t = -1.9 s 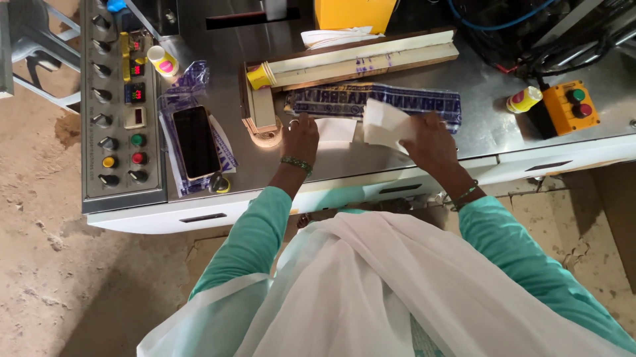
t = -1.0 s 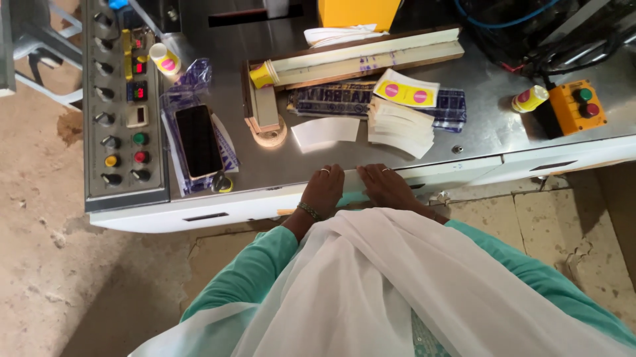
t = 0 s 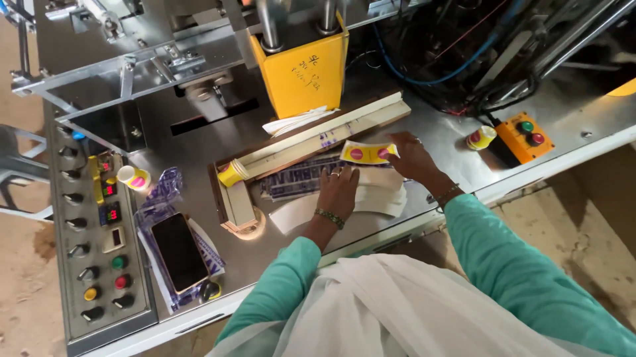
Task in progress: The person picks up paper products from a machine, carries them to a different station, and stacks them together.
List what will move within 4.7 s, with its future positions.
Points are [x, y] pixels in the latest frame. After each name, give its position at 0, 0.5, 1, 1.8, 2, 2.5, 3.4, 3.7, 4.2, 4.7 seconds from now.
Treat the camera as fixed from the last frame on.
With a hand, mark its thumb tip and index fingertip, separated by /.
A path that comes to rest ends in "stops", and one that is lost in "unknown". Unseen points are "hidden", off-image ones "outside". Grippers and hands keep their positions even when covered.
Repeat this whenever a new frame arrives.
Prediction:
first stack of white paper cup blanks: [378, 193] [384, 188] [384, 188] [380, 204] [382, 205] [382, 209] [383, 208] [375, 214] [390, 210] [426, 176]
left hand: [352, 185]/[355, 169] [368, 181]/[369, 169] [371, 213]/[370, 162] [365, 214]/[370, 190] [363, 212]/[370, 192] [365, 219]/[372, 197] [370, 217]/[371, 191] [383, 223]/[373, 199] [374, 230]/[374, 198] [417, 190]/[397, 167]
right hand: [386, 156]/[388, 133] [401, 173]/[399, 166] [390, 209]/[389, 155] [385, 225]/[383, 187] [388, 223]/[385, 190] [384, 230]/[384, 193] [404, 223]/[394, 194] [381, 229]/[373, 206] [403, 231]/[397, 196] [431, 190]/[456, 162]

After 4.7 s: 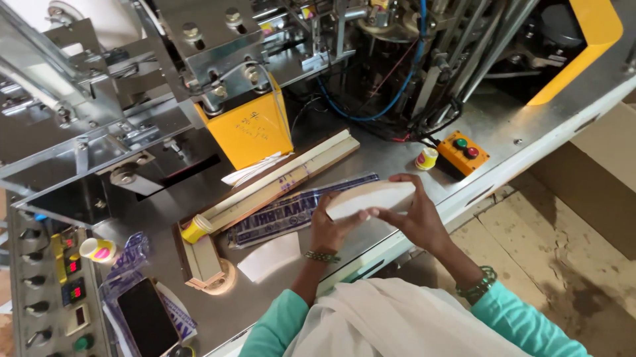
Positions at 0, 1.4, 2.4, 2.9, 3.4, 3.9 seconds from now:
first stack of white paper cup blanks: [371, 199] [352, 167] [384, 195] [356, 238] [347, 236] [353, 233]
left hand: [365, 214]/[344, 196] [343, 174]/[321, 153] [402, 239]/[375, 187] [346, 247]/[346, 220] [345, 247]/[340, 226] [337, 243]/[336, 224]
right hand: [373, 211]/[391, 181] [376, 222]/[379, 204] [386, 203]/[385, 204] [365, 254]/[361, 226] [356, 245]/[339, 222] [365, 244]/[360, 221]

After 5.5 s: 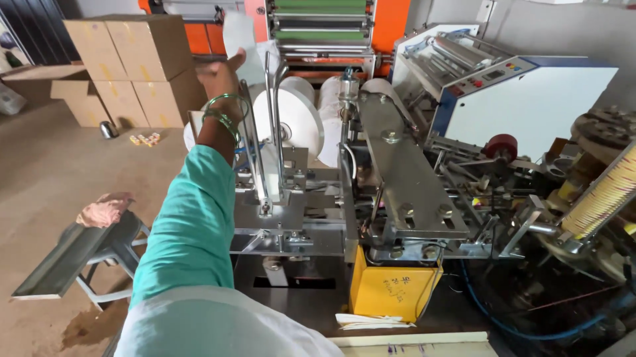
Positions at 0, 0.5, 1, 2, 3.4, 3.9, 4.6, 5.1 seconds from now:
first stack of white paper cup blanks: [241, 48] [265, 153] [273, 157] hidden hidden hidden hidden hidden
left hand: [243, 51]/[215, 60] [257, 143]/[251, 141] [277, 218]/[273, 212] outside outside outside outside outside

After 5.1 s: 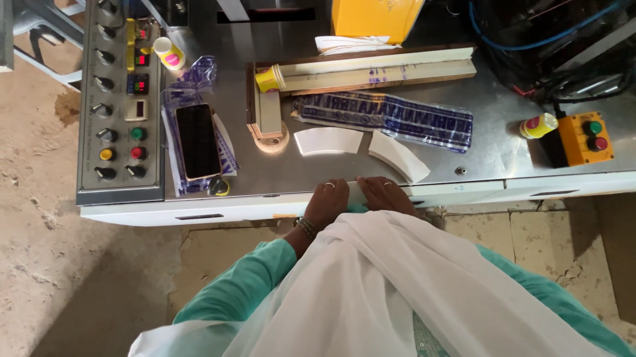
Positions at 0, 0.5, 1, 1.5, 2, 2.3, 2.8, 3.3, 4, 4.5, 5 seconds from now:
second stack of white paper cup blanks: [328, 141] [337, 142] [332, 146] [326, 141] [335, 141] [334, 142] [325, 140] [325, 140] [325, 140] [325, 140] [401, 152]
left hand: [340, 195]/[339, 186] [319, 146]/[320, 126] [321, 170]/[320, 148] [334, 196]/[333, 187] [319, 150]/[315, 118] [319, 159]/[311, 132] [332, 195]/[330, 179] [328, 174]/[332, 147] [331, 197]/[329, 176] [341, 196]/[341, 192] [388, 151]/[398, 131]
right hand: [366, 203]/[363, 177] [397, 175]/[406, 153] [365, 184]/[371, 150] [366, 205]/[358, 181] [403, 173]/[411, 145] [393, 169]/[400, 140] [364, 207]/[361, 177] [383, 185]/[383, 164] [358, 208]/[356, 174] [372, 203]/[366, 188] [396, 174]/[410, 139]

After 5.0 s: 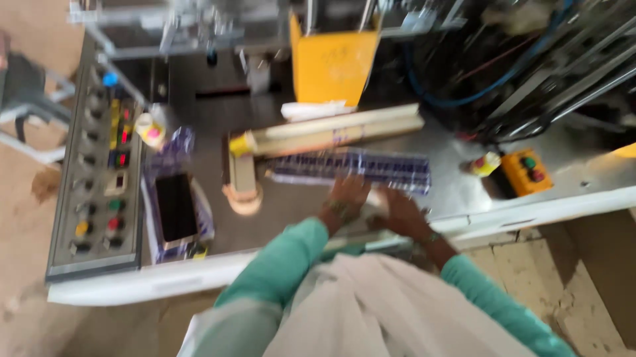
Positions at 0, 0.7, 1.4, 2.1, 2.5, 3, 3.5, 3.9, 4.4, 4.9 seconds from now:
second stack of white paper cup blanks: [374, 201] [363, 221] [354, 204] [370, 206] [370, 193] [377, 170] [359, 148] [353, 143] [395, 161] [381, 173]
left hand: [362, 201]/[368, 183] [356, 227]/[359, 195] [364, 214]/[352, 189] [356, 211]/[358, 193] [362, 208]/[360, 187] [369, 184]/[354, 168] [362, 161]/[351, 138] [343, 157]/[335, 134] [401, 208]/[398, 167] [384, 205]/[378, 162]
right hand: [372, 222]/[380, 189] [369, 236]/[369, 203] [363, 211]/[357, 194] [379, 221]/[374, 196] [381, 203]/[372, 180] [380, 183]/[401, 156] [379, 177]/[411, 142] [371, 198]/[387, 163] [391, 171]/[391, 168] [385, 186]/[389, 184]

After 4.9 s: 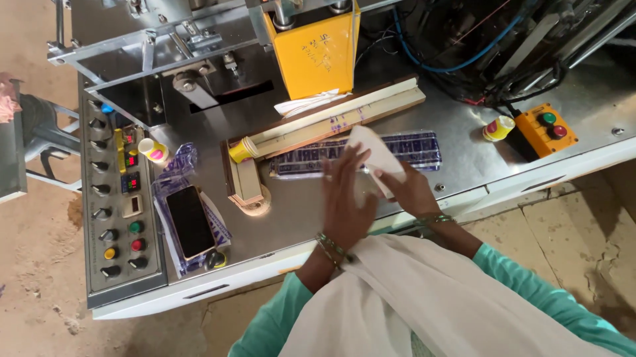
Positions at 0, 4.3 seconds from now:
left hand: [377, 195]/[364, 151] [294, 186]/[292, 181]

